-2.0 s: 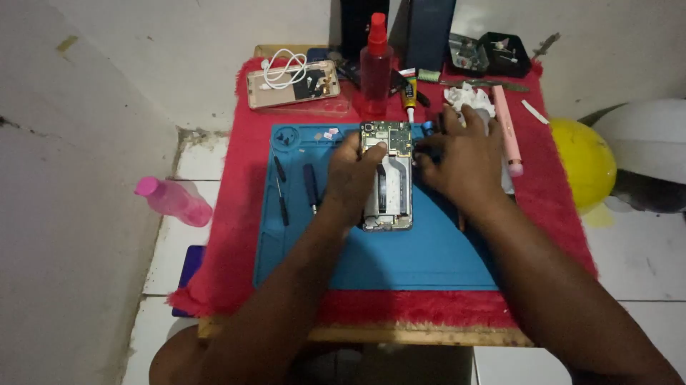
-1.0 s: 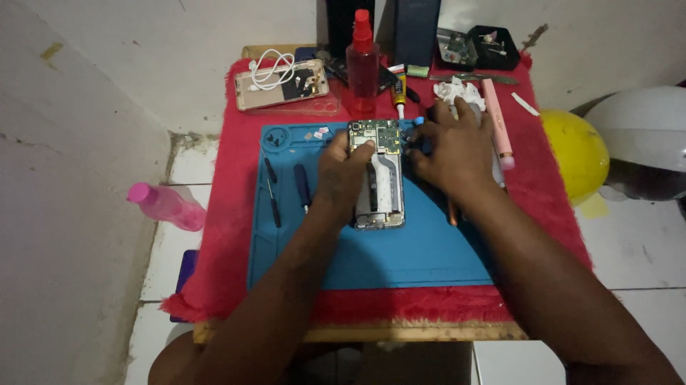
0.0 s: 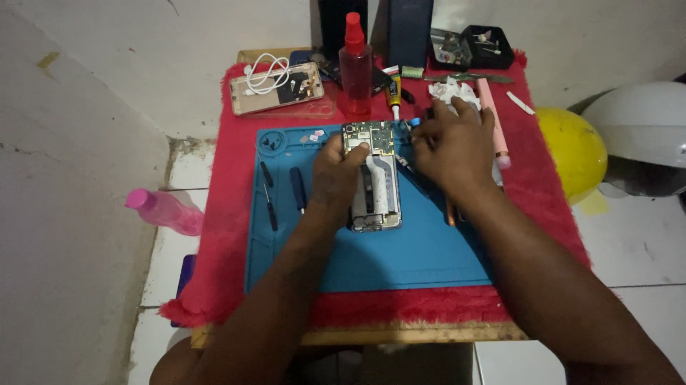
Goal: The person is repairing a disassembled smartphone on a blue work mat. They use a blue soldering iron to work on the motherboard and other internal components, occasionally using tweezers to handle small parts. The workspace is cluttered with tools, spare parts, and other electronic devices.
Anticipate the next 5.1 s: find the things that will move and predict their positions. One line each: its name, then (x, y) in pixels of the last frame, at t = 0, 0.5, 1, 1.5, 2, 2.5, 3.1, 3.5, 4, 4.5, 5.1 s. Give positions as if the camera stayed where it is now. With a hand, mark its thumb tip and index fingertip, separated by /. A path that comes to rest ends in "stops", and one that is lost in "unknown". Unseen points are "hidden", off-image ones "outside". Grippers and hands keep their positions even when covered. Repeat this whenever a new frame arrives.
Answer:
opened smartphone chassis: (372, 176) (373, 176) (374, 177) (376, 181) (377, 186) (379, 190) (379, 188) (381, 189) (380, 188) (381, 191) (383, 198)
small motherboard cover bracket: hidden (423, 111) (420, 120) (391, 132) (384, 141) (384, 141) (382, 138) (383, 137) (383, 135) (382, 140) (381, 145)
left hand: (374, 146)/(372, 150) (377, 146)/(376, 151) (378, 149)/(375, 156) (384, 158)/(381, 156) (390, 150)/(387, 161) (381, 144)/(386, 164) (378, 143)/(384, 162) (373, 136)/(381, 161) (373, 135)/(383, 160) (365, 130)/(381, 157) (372, 132)/(381, 152)
right hand: (418, 140)/(416, 136) (431, 116)/(428, 112) (431, 114)/(428, 113) (403, 129)/(400, 122) (394, 144)/(390, 134) (402, 142)/(400, 124) (402, 140)/(394, 126) (400, 135)/(398, 125) (403, 137)/(397, 120) (402, 141)/(393, 126) (398, 146)/(391, 131)

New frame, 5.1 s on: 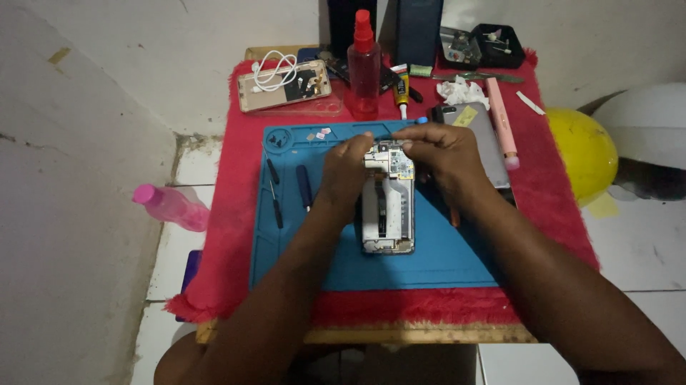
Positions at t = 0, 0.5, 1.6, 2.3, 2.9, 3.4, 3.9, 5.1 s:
opened smartphone chassis: (388, 198) (396, 197) (401, 196) (401, 195) (403, 201) (405, 202) (408, 201) (381, 205)
left hand: (378, 131)/(386, 152) (378, 138)/(392, 152) (384, 129)/(389, 168) (401, 150)/(397, 165) (381, 133)/(392, 160) (377, 132)/(397, 154) (410, 155)/(406, 170) (398, 166)/(388, 159)
right hand: (403, 145)/(397, 130) (397, 139)/(390, 136) (410, 140)/(414, 157) (411, 143)/(420, 161) (406, 143)/(409, 160) (411, 139)/(411, 154) (411, 137)/(412, 152) (461, 135)/(454, 127)

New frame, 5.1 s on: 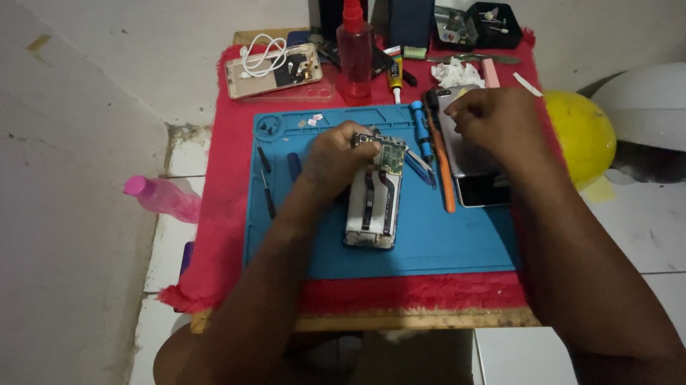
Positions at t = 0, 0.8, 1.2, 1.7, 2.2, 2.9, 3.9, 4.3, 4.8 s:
opened smartphone chassis: (376, 192) (371, 195) (371, 195) (371, 195) (373, 194) (370, 192) (398, 220) stops
small motherboard cover bracket: (379, 139) (378, 142) (377, 142) (376, 142) (376, 142) (373, 138) (418, 170) stops
light blue precision screwdriver: (422, 134) (422, 134) (422, 134) (411, 122) (400, 112) (420, 116) (401, 116) (365, 132) (371, 129)
left hand: (392, 152)/(382, 145) (385, 150)/(380, 142) (386, 149)/(380, 143) (381, 145)/(374, 142) (382, 145)/(378, 138) (369, 139)/(371, 138) (415, 173)/(416, 164) (416, 180)/(422, 166) (413, 170)/(423, 158)
right hand: (458, 119)/(450, 111) (415, 134)/(402, 121) (416, 148)/(400, 120) (411, 129)/(395, 108) (410, 139)/(400, 131) (434, 110)/(466, 38) (438, 102)/(454, 52) (421, 109)/(427, 66) (425, 112)/(426, 70)

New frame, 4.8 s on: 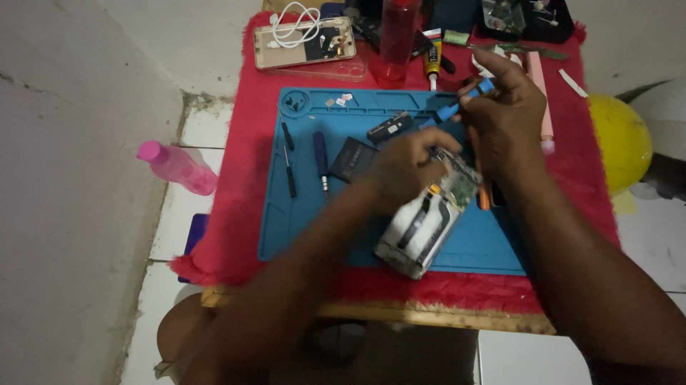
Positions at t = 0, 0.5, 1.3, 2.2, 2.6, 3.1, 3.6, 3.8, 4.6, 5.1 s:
opened smartphone chassis: (429, 216) (395, 119) (442, 185) (445, 191) stops
small motherboard cover bracket: (459, 165) (355, 76) (430, 129) (437, 137) stops
light blue precision screwdriver: (452, 109) (460, 106) (490, 90) (488, 92) (484, 96) (477, 100) (473, 103) (476, 102) (474, 103) (481, 100)
black phone battery: (354, 160) (354, 160) (354, 160) (354, 160) (354, 160) (354, 160) (354, 160) (388, 169) (379, 134) (380, 136)
left hand: (449, 162)/(459, 151) (353, 93)/(348, 79) (424, 135)/(423, 124) (421, 145)/(419, 140) (410, 135)/(409, 125) (401, 172)/(401, 95) (401, 165)/(392, 65) (398, 144)/(369, 47) (362, 86)/(385, 81) (351, 76)/(409, 92)
right hand: (467, 101)/(475, 56) (464, 103)/(476, 57) (517, 81)/(552, 28) (515, 81)/(552, 31) (510, 82)/(544, 32) (501, 83)/(533, 35) (495, 87)/(528, 36) (498, 86)/(533, 35) (497, 87)/(528, 33) (502, 85)/(539, 33)

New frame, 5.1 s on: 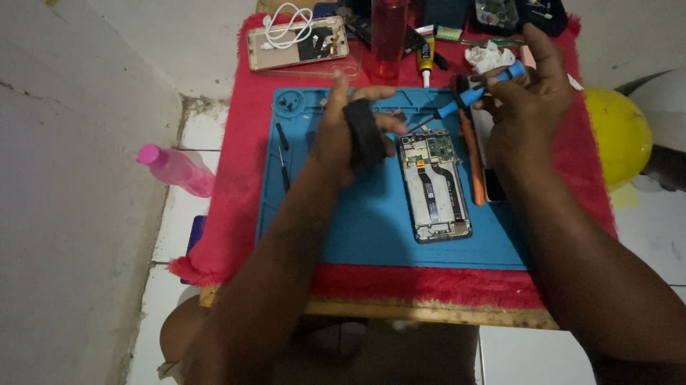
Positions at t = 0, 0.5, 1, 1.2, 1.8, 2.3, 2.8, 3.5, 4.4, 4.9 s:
light blue precision screwdriver: (472, 95) (476, 93) (511, 76) (518, 73) (517, 76) (513, 75) (487, 91) (457, 103) (508, 77) (446, 108)
black phone battery: (364, 134) (389, 136) (429, 123) (459, 150) (488, 191) stops
black phone speaker module: (392, 120) (392, 120) (392, 120) (392, 120) (392, 120) (392, 120) (391, 122) (390, 124) (420, 122) (420, 122)
left hand: (340, 75)/(399, 89) (364, 80)/(399, 103) (419, 121)/(416, 101) (459, 140)/(450, 113) (482, 185)/(487, 156) (478, 180)/(487, 149) (427, 136)/(435, 121) (374, 136)/(377, 118) (392, 101)/(407, 91) (353, 99)/(369, 81)
right hand: (493, 80)/(527, 27) (497, 81)/(538, 26) (540, 61)/(590, 5) (549, 63)/(616, 6) (546, 67)/(608, 13) (541, 68)/(601, 14) (513, 77)/(548, 26) (477, 91)/(503, 37) (539, 62)/(586, 11) (472, 99)/(484, 62)

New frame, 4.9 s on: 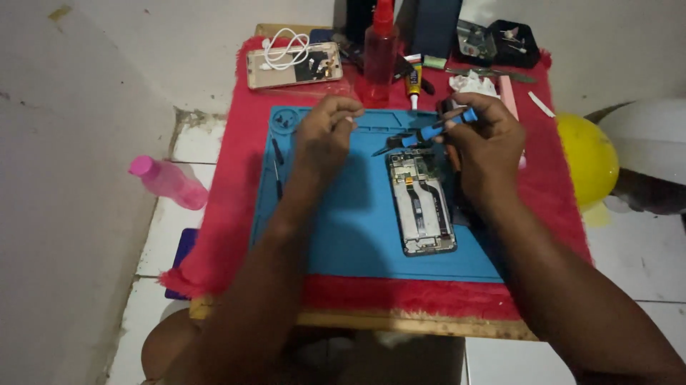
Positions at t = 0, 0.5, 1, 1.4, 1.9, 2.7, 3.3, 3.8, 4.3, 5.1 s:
light blue precision screwdriver: (431, 132) (422, 137) (412, 140) (409, 141) (436, 126) (468, 115) stops
left hand: (346, 120)/(361, 105) (345, 119)/(362, 107) (344, 120)/(361, 108) (345, 119)/(363, 106) (348, 119)/(365, 105) (404, 138)/(401, 131) (391, 135)/(392, 141) (390, 129)/(391, 137) (384, 128)/(398, 127) (386, 131)/(386, 114)
right hand: (454, 124)/(464, 93) (444, 129)/(456, 97) (432, 131)/(443, 98) (425, 132)/(437, 99) (460, 119)/(476, 83) (496, 109)/(510, 74) (500, 102)/(507, 73) (498, 102)/(513, 71) (500, 101)/(519, 70) (500, 101)/(519, 71)

